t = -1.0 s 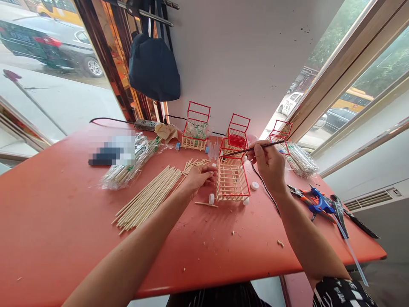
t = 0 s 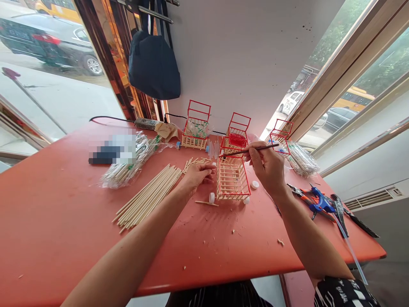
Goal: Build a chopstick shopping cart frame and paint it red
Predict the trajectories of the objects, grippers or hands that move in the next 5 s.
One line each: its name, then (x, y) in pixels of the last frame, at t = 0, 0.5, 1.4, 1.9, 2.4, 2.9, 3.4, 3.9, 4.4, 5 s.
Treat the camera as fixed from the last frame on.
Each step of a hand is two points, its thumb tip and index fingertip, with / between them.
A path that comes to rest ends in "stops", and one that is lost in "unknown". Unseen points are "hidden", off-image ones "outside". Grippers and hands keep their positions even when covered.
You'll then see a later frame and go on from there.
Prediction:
thin dark paintbrush: (249, 151) (254, 163) (257, 170) (261, 175) (269, 195) (267, 192) (272, 192) (275, 186) (261, 172) (264, 173)
right hand: (252, 148)/(246, 152) (256, 161)/(249, 166) (259, 169)/(251, 173) (262, 176)/(253, 178) (264, 193)/(254, 195) (265, 193)/(257, 194) (270, 191)/(260, 192) (272, 183)/(264, 187) (268, 162)/(265, 170) (271, 161)/(268, 171)

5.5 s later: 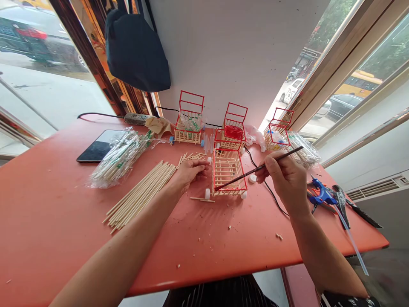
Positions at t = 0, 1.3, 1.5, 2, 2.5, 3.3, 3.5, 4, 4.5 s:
thin dark paintbrush: (259, 168) (274, 170) (302, 146) (261, 127) (259, 125) (272, 125) (293, 134) (255, 150) (250, 153)
right hand: (267, 157)/(264, 168) (281, 160)/(276, 168) (312, 139)/(302, 145) (261, 121)/(258, 127) (260, 119)/(258, 125) (279, 120)/(275, 125) (306, 128)/(296, 134) (260, 149)/(253, 149) (253, 154)/(246, 153)

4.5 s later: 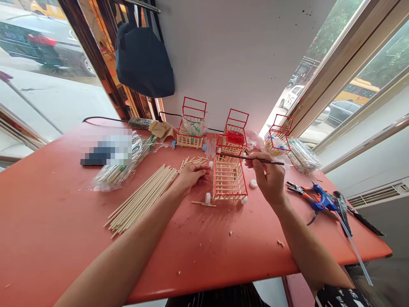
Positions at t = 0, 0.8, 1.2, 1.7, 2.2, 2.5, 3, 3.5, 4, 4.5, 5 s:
thin dark paintbrush: (251, 159) (252, 158) (252, 159) (252, 160) (252, 160) (252, 159) (252, 160) (258, 157) (256, 156) (252, 162) (252, 168)
right hand: (255, 160)/(247, 158) (256, 159)/(250, 158) (256, 160)/(250, 158) (256, 161)/(249, 159) (255, 160)/(250, 158) (256, 159)/(252, 158) (256, 160)/(252, 159) (264, 158)/(258, 158) (261, 157)/(256, 156) (254, 162)/(248, 161) (254, 168)/(247, 170)

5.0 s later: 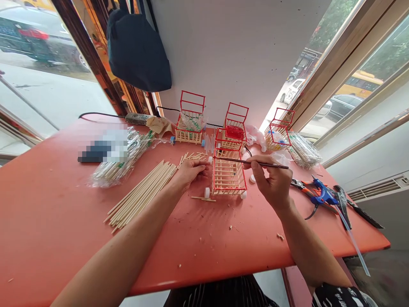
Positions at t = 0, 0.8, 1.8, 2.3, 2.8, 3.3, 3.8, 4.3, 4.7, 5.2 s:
thin dark paintbrush: (252, 162) (266, 190) (268, 188) (275, 189) (276, 187) (279, 186) (285, 187) (297, 188) (308, 189) (308, 190)
right hand: (254, 163)/(247, 164) (263, 187)/(256, 189) (270, 183)/(263, 188) (276, 184)/(270, 189) (279, 182)/(272, 188) (281, 182)/(274, 187) (284, 182)/(277, 186) (299, 184)/(292, 190) (309, 184)/(301, 187) (309, 186)/(301, 190)

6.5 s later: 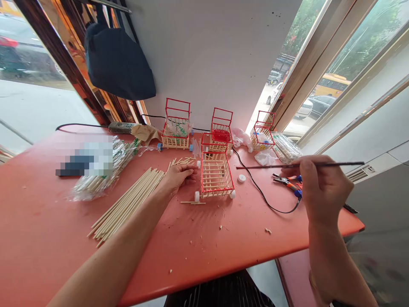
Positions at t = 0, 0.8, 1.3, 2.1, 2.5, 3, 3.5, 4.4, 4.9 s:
thin dark paintbrush: (300, 165) (244, 127) (243, 127) (248, 128) (267, 117) (235, 130) (233, 131) stops
right hand: (301, 157)/(294, 163) (242, 125)/(239, 128) (242, 126)/(240, 129) (250, 124)/(248, 128) (273, 111)/(269, 117) (237, 125)/(234, 133) (233, 127)/(230, 134) (232, 127)/(231, 134) (230, 129)/(228, 136)

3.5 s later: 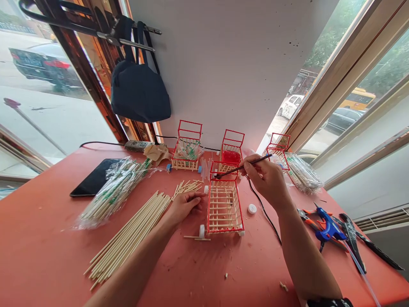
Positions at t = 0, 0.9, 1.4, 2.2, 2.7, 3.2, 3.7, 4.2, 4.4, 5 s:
thin dark paintbrush: (244, 166) (243, 167) (242, 167) (238, 174) (238, 178) (237, 199) (232, 194) (232, 187) (233, 186) (239, 168)
right hand: (245, 163)/(241, 168) (244, 163)/(242, 169) (241, 164)/(239, 171) (238, 170)/(237, 179) (238, 174)/(237, 184) (235, 196)/(235, 205) (231, 186)/(233, 196) (230, 182)/(231, 187) (232, 179)/(232, 185) (238, 165)/(237, 171)

